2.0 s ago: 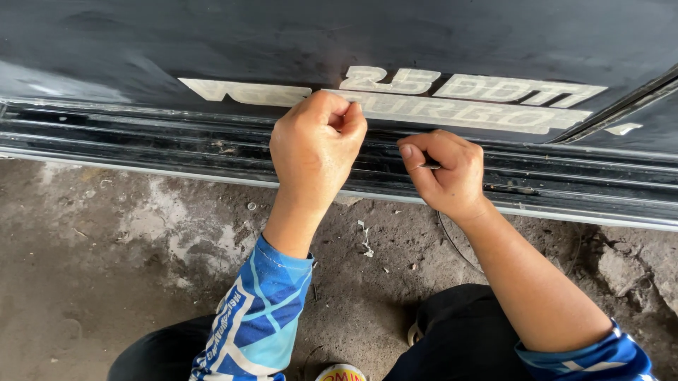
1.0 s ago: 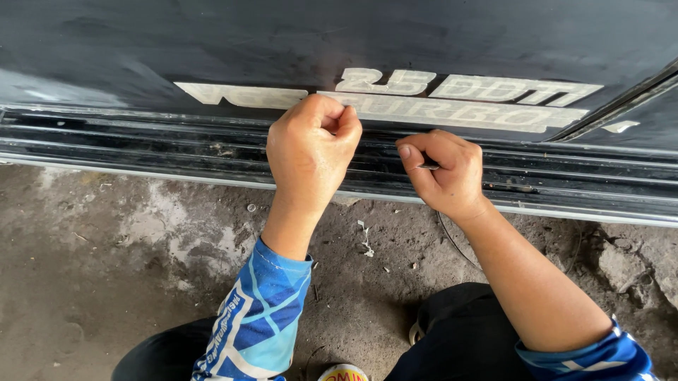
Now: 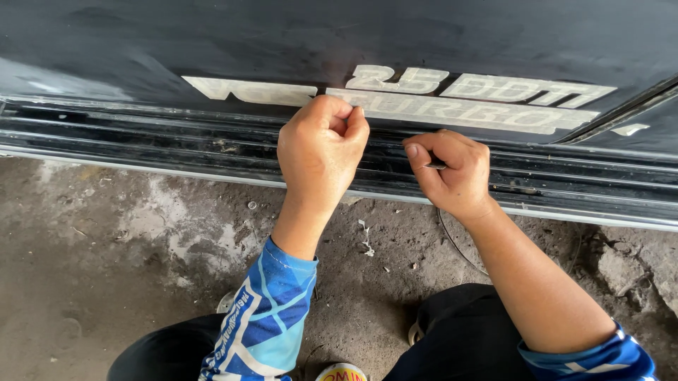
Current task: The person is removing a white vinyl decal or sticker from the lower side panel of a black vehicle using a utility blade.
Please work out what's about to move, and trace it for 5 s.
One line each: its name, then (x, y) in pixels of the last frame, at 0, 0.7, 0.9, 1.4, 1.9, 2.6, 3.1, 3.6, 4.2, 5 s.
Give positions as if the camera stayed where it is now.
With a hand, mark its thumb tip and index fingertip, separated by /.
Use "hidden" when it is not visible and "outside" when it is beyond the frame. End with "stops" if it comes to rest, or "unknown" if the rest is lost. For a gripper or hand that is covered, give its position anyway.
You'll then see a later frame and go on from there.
small metal utility blade: (436, 166) (434, 166) (434, 165) (436, 164) (436, 165) (439, 166) (440, 165) (444, 167) (417, 175) (431, 174)
left hand: (359, 107)/(350, 117) (356, 108)/(346, 121) (357, 108)/(346, 121) (361, 107)/(354, 122) (355, 109)/(353, 117) (365, 109)/(363, 120) (358, 110)/(357, 121) (369, 115)/(369, 129) (400, 181)/(387, 152) (379, 184)/(379, 176)
right hand: (412, 145)/(409, 145) (411, 144)/(407, 143) (411, 143)/(408, 142) (413, 143)/(409, 142) (413, 144)/(410, 143) (416, 144)/(412, 143) (417, 145)/(414, 143) (419, 145)/(416, 143) (405, 173)/(403, 167) (431, 184)/(431, 171)

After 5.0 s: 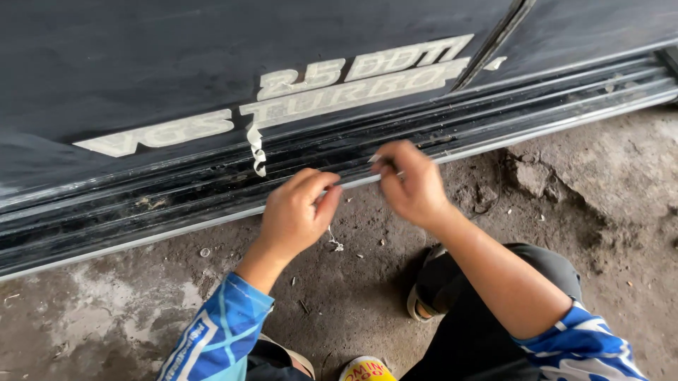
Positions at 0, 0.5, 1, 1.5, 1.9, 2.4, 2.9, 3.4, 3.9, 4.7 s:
small metal utility blade: (379, 160) (460, 118) (444, 121) (452, 118) (435, 112) (448, 119) (447, 105) (455, 113) (435, 143) (402, 200)
strip of white masking tape: (302, 116) (302, 116) (302, 116) (302, 116) (302, 116) (302, 116) (328, 110) (343, 107) (375, 99) (362, 116)
left hand: (339, 188)/(335, 180) (288, 202)/(285, 200) (289, 211)/(284, 210) (285, 214)/(279, 214) (288, 214)/(281, 214) (258, 167)/(249, 173) (257, 171)/(249, 175) (256, 173)/(250, 176) (261, 175)/(255, 179) (305, 195)/(302, 186)
right hand: (383, 169)/(378, 158) (436, 97)/(445, 91) (418, 95)/(435, 93) (436, 91)/(437, 93) (427, 100)/(425, 107) (431, 92)/(436, 94) (438, 93)/(437, 102) (433, 92)/(437, 99) (410, 123)/(417, 133) (369, 179)/(384, 189)

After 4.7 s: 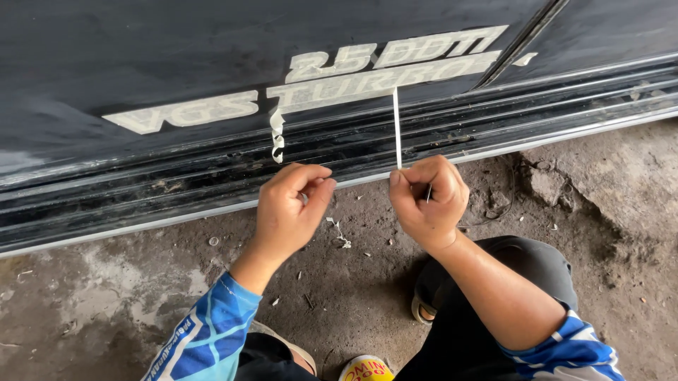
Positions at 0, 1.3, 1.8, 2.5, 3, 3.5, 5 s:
small metal utility blade: (429, 193) (395, 126) (398, 139) (365, 174) (356, 184) (352, 189) (318, 152)
strip of white masking tape: (395, 106) (341, 111) (353, 123) (323, 159) (309, 165) (296, 167) (253, 152)
left hand: (331, 182)/(328, 173) (346, 176)/(344, 172) (293, 163)/(292, 161) (305, 145)/(331, 144) (299, 145)/(317, 154) (283, 157)/(297, 170) (264, 150)/(270, 152)
right hand: (396, 170)/(411, 181) (348, 133)/(381, 109) (365, 130)/(369, 127) (338, 175)/(344, 182) (326, 194)/(335, 198) (323, 203)/(331, 201) (282, 161)/(299, 130)

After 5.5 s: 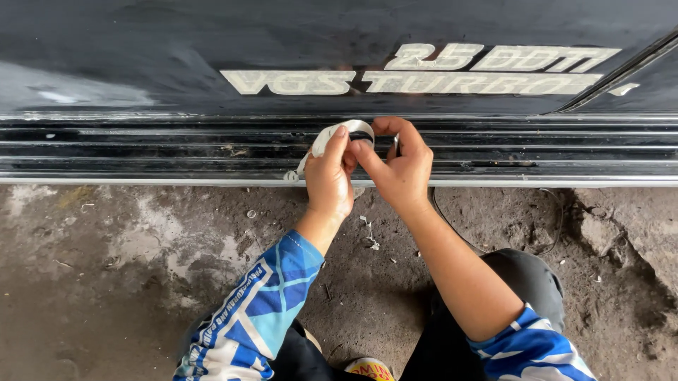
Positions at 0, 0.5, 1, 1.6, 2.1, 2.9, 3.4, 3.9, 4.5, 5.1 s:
small metal utility blade: (396, 144) (413, 139) (430, 147) (430, 158) (444, 147) (453, 167) (457, 179) (411, 97) (408, 127) (409, 149)
strip of white masking tape: (333, 131) (324, 118) (340, 127) (339, 115) (376, 95) (350, 76) stops
left hand: (340, 131)/(344, 137) (347, 116)/(348, 120) (339, 128)/(342, 130) (341, 136)/(324, 134) (340, 127)/(329, 143) (437, 139)/(404, 86) (443, 132)/(412, 76) (407, 112)/(407, 96) (402, 116)/(403, 108) (400, 140)/(389, 135)
right hand: (359, 142)/(379, 123) (384, 121)/(394, 124) (400, 123)/(411, 134) (407, 136)/(413, 142) (410, 127)/(429, 136) (430, 224)/(433, 200) (457, 189)/(443, 177) (405, 129)/(417, 106) (413, 145)/(414, 124) (428, 162)/(418, 149)

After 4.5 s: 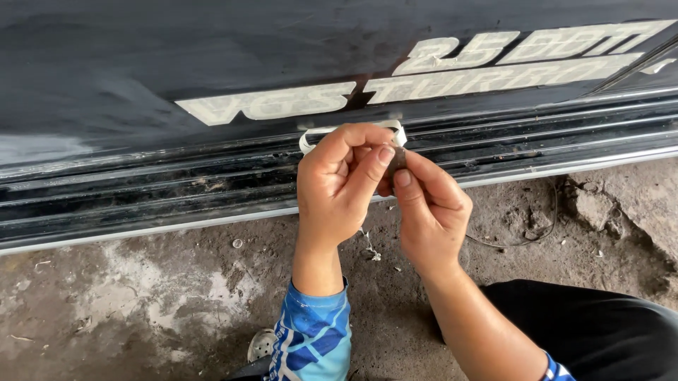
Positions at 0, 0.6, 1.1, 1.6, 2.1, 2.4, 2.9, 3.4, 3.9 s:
small metal utility blade: (395, 159) (400, 183) (435, 130) (385, 109) (382, 110) stops
left hand: (389, 151)/(388, 140) (390, 178)/(376, 174) (421, 176)/(398, 169) (391, 183)/(378, 124) (385, 175)/(373, 117) stops
right hand: (402, 176)/(400, 152) (420, 192)/(408, 178) (437, 158)/(439, 130) (374, 149)/(382, 118) (370, 147)/(378, 119) stops

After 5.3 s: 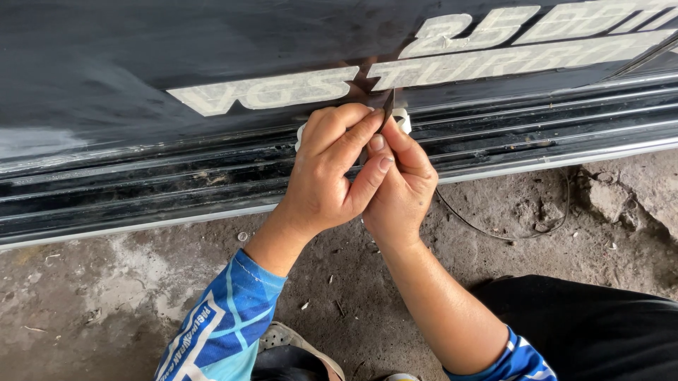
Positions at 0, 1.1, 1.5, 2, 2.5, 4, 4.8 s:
small metal utility blade: (389, 106) (402, 97) (401, 95) (400, 94) (402, 94) (405, 92) (409, 92)
left hand: (392, 159)/(380, 112) (394, 116)/(402, 104) (396, 115)/(405, 104) (394, 111)/(403, 99) (396, 110)/(405, 100) (402, 111)/(401, 99) (405, 113)/(403, 97)
right hand: (378, 141)/(383, 119) (433, 116)/(419, 96) (439, 112)/(419, 97) (435, 110)/(417, 96) (436, 115)/(419, 97) (402, 126)/(406, 106) (405, 125)/(406, 105)

